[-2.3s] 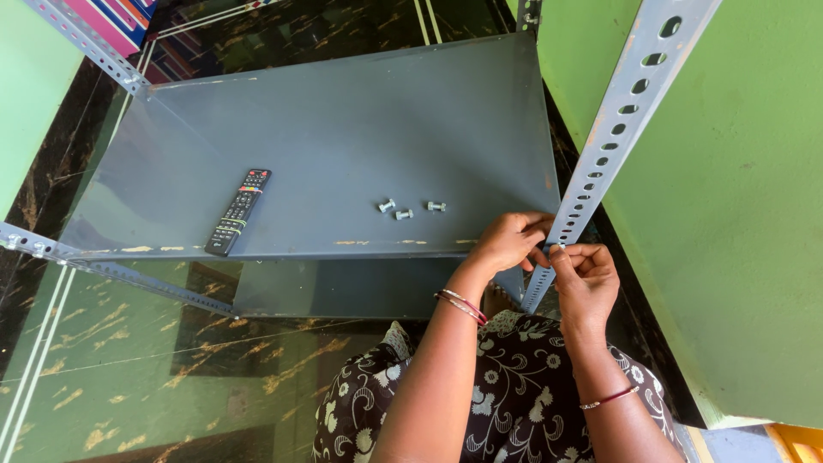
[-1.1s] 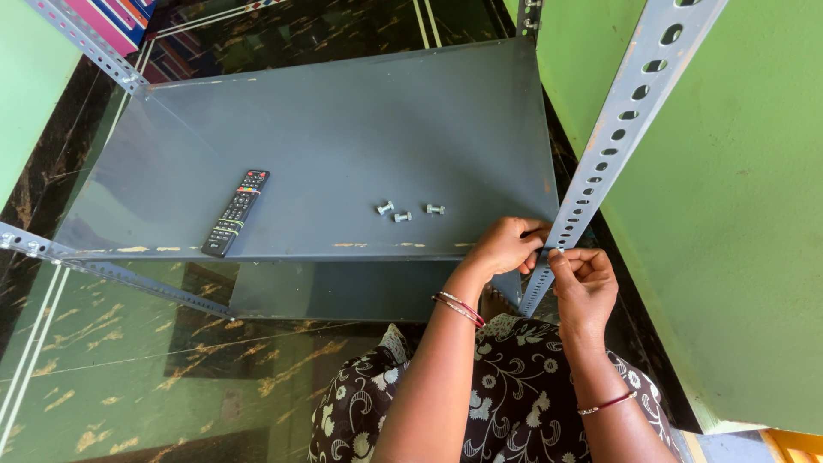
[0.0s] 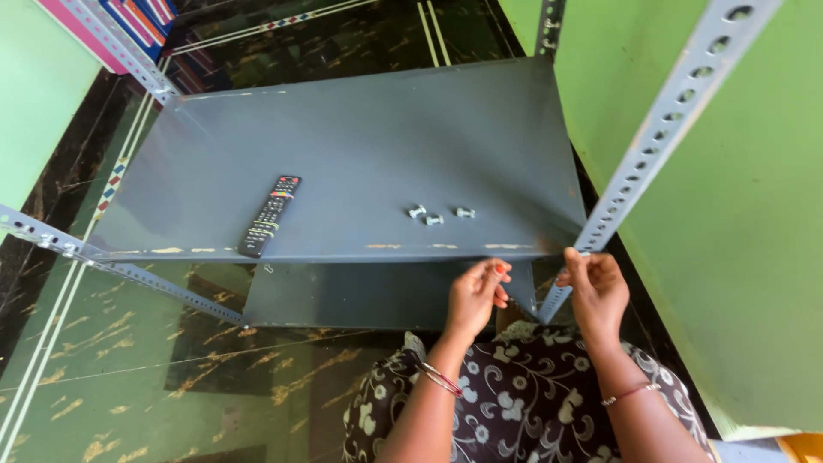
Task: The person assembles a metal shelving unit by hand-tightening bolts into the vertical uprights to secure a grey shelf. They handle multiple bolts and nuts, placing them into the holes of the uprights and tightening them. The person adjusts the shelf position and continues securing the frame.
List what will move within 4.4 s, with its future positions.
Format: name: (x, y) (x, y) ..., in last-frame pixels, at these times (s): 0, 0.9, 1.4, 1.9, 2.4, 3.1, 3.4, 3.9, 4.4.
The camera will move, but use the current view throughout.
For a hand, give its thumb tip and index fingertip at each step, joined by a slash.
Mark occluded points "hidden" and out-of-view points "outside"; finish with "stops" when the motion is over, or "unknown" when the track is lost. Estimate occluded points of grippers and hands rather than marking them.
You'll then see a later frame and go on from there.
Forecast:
small silver bolt: (571, 252) (506, 240) (502, 251) (502, 251) (497, 252) stops
left hand: (502, 269)/(510, 268) (484, 242)/(488, 230) (487, 247)/(493, 233) (490, 253)/(496, 240) (483, 254)/(495, 239) stops
right hand: (571, 252)/(575, 261) (514, 238)/(505, 255) (503, 260)/(500, 248) (506, 260)/(502, 250) (505, 257)/(501, 249) (505, 257)/(499, 248) (505, 255)/(501, 249) (504, 254)/(503, 243) (501, 256)/(497, 241)

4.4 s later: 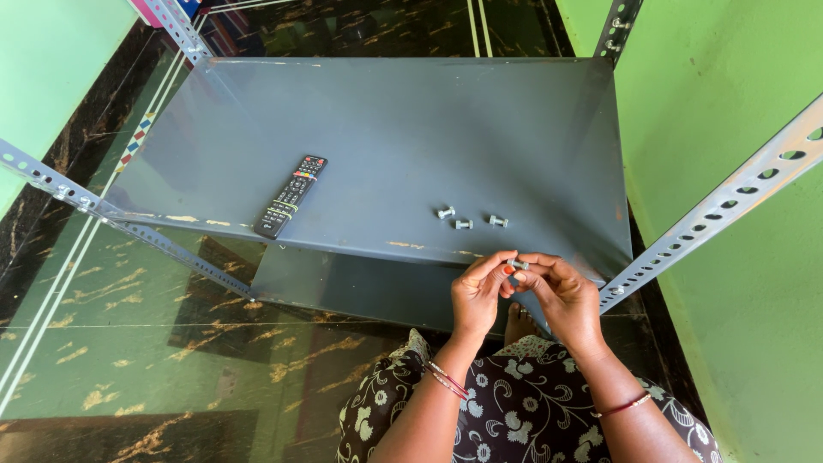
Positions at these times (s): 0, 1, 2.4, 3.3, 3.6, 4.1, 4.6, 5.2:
small silver bolt: (518, 264) (516, 265) (508, 259) (497, 234) stops
small silver nut: (511, 261) hidden (502, 259) (499, 237) stops
left hand: (509, 267)/(512, 253) (509, 268)/(516, 255) (503, 264)/(505, 250) (496, 245)/(500, 229) (495, 247)/(497, 226) (400, 241)/(398, 230) (331, 234)/(338, 228) (363, 253)/(365, 257)
right hand: (523, 275)/(520, 259) (525, 271)/(525, 268) (519, 277)/(529, 252) (537, 268)/(543, 257) (538, 269)/(542, 258) (550, 266)/(550, 261) (562, 260)/(561, 255) (625, 227)/(622, 228)

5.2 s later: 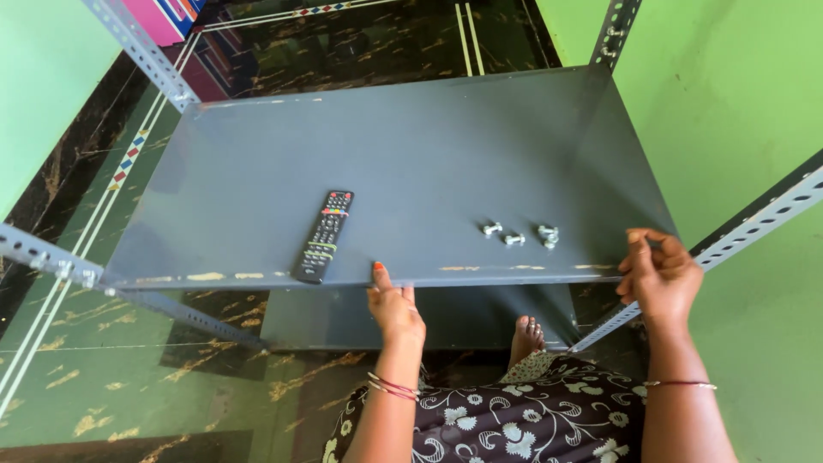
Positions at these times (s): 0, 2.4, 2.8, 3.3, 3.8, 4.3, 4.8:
grey metal shelving unit: (403, 172) (417, 185) (404, 159) (390, 156) (396, 148) (398, 157) (375, 162)
left hand: (375, 267)/(375, 270) (403, 277)/(398, 284) (351, 233)/(354, 242) (318, 210)/(312, 223) (581, 282)/(512, 226) (590, 247)/(548, 221) (548, 277)/(512, 260)

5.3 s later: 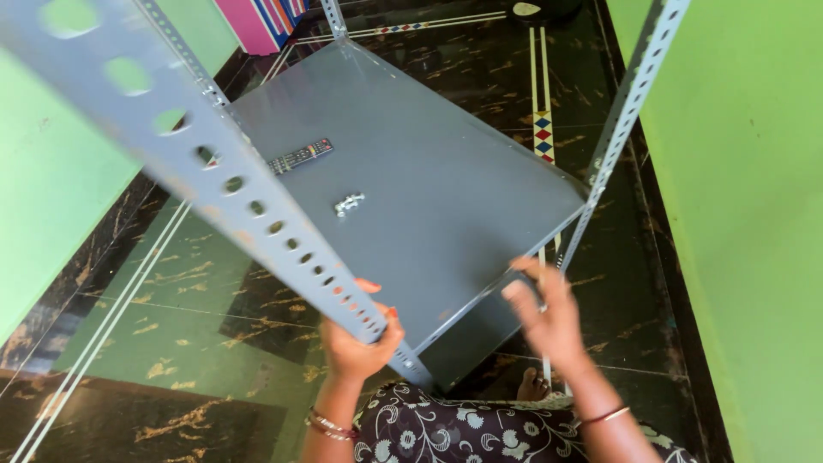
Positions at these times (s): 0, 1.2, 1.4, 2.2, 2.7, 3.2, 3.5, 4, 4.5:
grey metal shelving unit: (373, 167) (362, 189) (361, 195) (352, 192) (330, 195) stops
left hand: (393, 312)/(368, 291) (240, 388)/(223, 390) (230, 398)/(214, 397) (379, 337)/(377, 328) (514, 284)/(522, 266) (520, 289)/(525, 284) (528, 286)/(531, 285) (526, 288)/(531, 291) (524, 295)/(532, 291)
right hand: (510, 292)/(520, 267) (555, 258)/(564, 240) (549, 277)/(560, 259) (518, 316)/(560, 271) (557, 321)/(556, 313) (527, 304)/(542, 302) (529, 304)/(539, 302) (528, 306)/(535, 302) (528, 312)/(541, 300)

